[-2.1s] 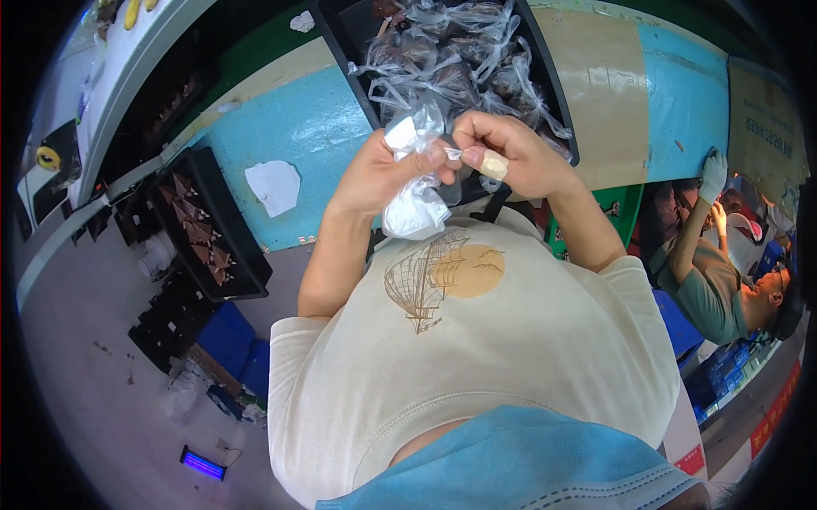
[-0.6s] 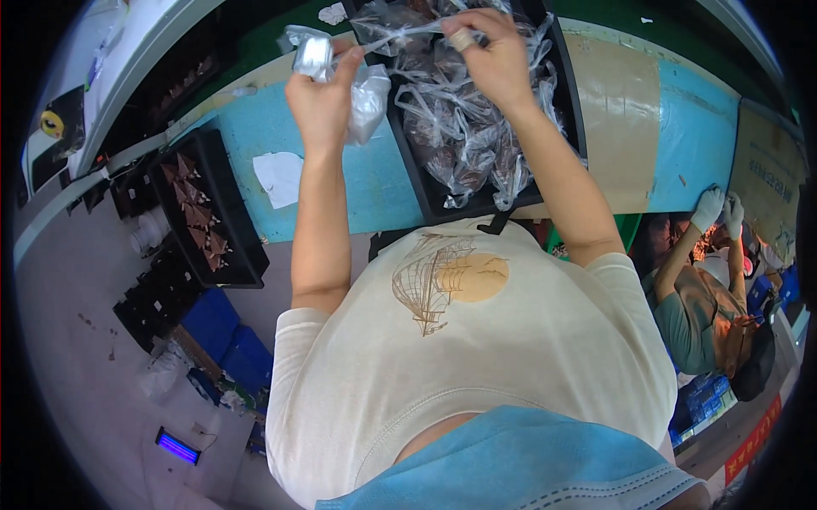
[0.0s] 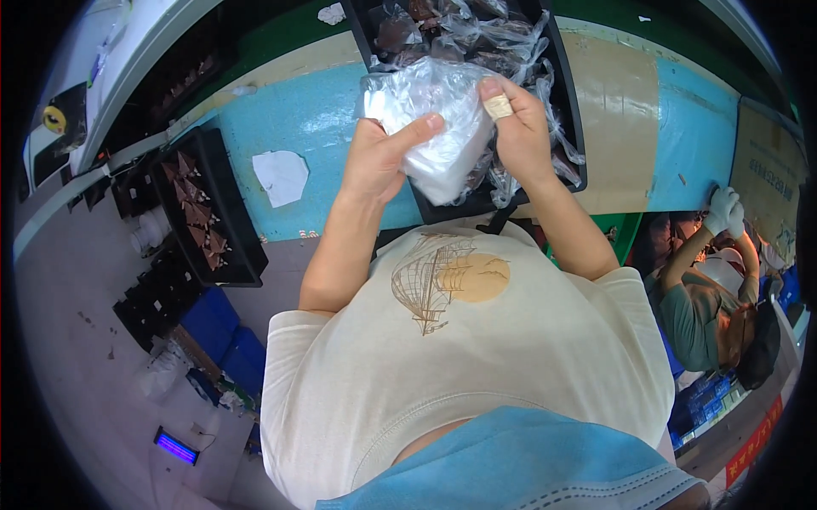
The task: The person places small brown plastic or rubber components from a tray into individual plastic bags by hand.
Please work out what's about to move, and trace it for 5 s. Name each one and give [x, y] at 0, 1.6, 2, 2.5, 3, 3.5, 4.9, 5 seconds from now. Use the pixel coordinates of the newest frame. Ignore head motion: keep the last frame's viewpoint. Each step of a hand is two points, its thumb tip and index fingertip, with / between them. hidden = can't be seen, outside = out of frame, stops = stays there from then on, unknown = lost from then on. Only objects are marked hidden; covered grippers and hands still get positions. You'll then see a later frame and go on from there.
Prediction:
bundle of clear plastic bags: [431, 130] [430, 152] [428, 156] [384, 136] [392, 126] [388, 139] [387, 161] [394, 157]
single clear plastic bag: hidden [502, 120] [479, 145] [457, 107] [450, 93] [426, 99] [442, 121] [448, 121]
left hand: [438, 117]/[433, 92] [466, 134]/[452, 116] [462, 133]/[441, 131] [427, 127]/[399, 113] [414, 100]/[410, 108] [408, 109]/[403, 118] [410, 134]/[412, 120] [419, 136]/[421, 124]
right hand: [478, 90]/[465, 91] [537, 83]/[545, 79] [473, 138]/[476, 128] [516, 77]/[520, 77] [480, 39]/[477, 26] [420, 17]/outside [463, 123]/[469, 122] [464, 122]/[477, 114]

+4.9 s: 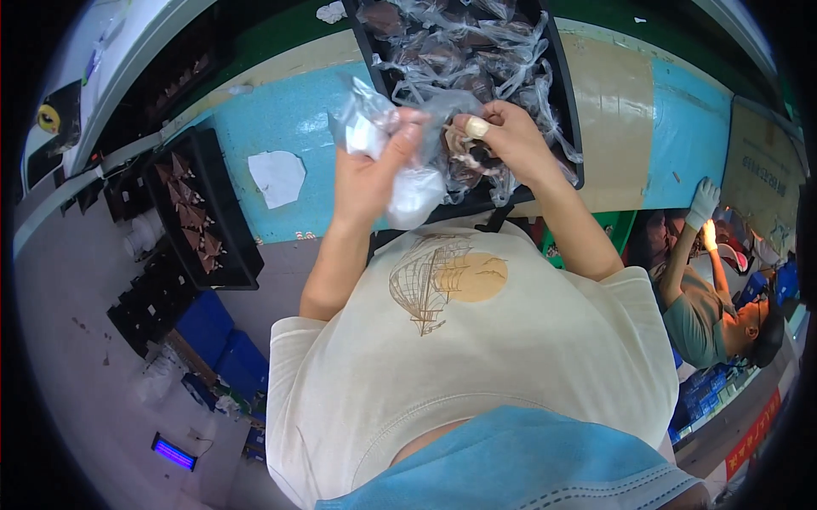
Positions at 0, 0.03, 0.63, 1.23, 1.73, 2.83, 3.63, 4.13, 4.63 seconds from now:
bundle of clear plastic bags: [391, 159] [398, 155] [393, 164] [431, 156] [450, 179] [434, 169] [394, 164] [402, 122] [395, 136]
single clear plastic bag: [444, 120] [450, 120] [474, 124] [474, 139] [476, 130] [468, 119] [445, 115] [472, 73] [461, 6]
small brown component: [470, 148] [471, 148] [462, 117] hidden hidden hidden hidden [479, 70] [466, 7]
left hand: [415, 132]/[416, 119] [423, 135]/[425, 123] [418, 144]/[406, 131] [481, 175]/[479, 146] [485, 182]/[485, 167] [471, 161]/[466, 146] [451, 144]/[452, 135] [426, 97]/[421, 93] [411, 110]/[401, 96]
right hand: [465, 122]/[470, 121] [465, 121]/[478, 114] [532, 124]/[540, 117] [509, 161]/[503, 149] [489, 160]/[485, 154] [489, 177]/[486, 160] [470, 133]/[469, 124] [549, 53]/[531, 57] [468, 20]/outside

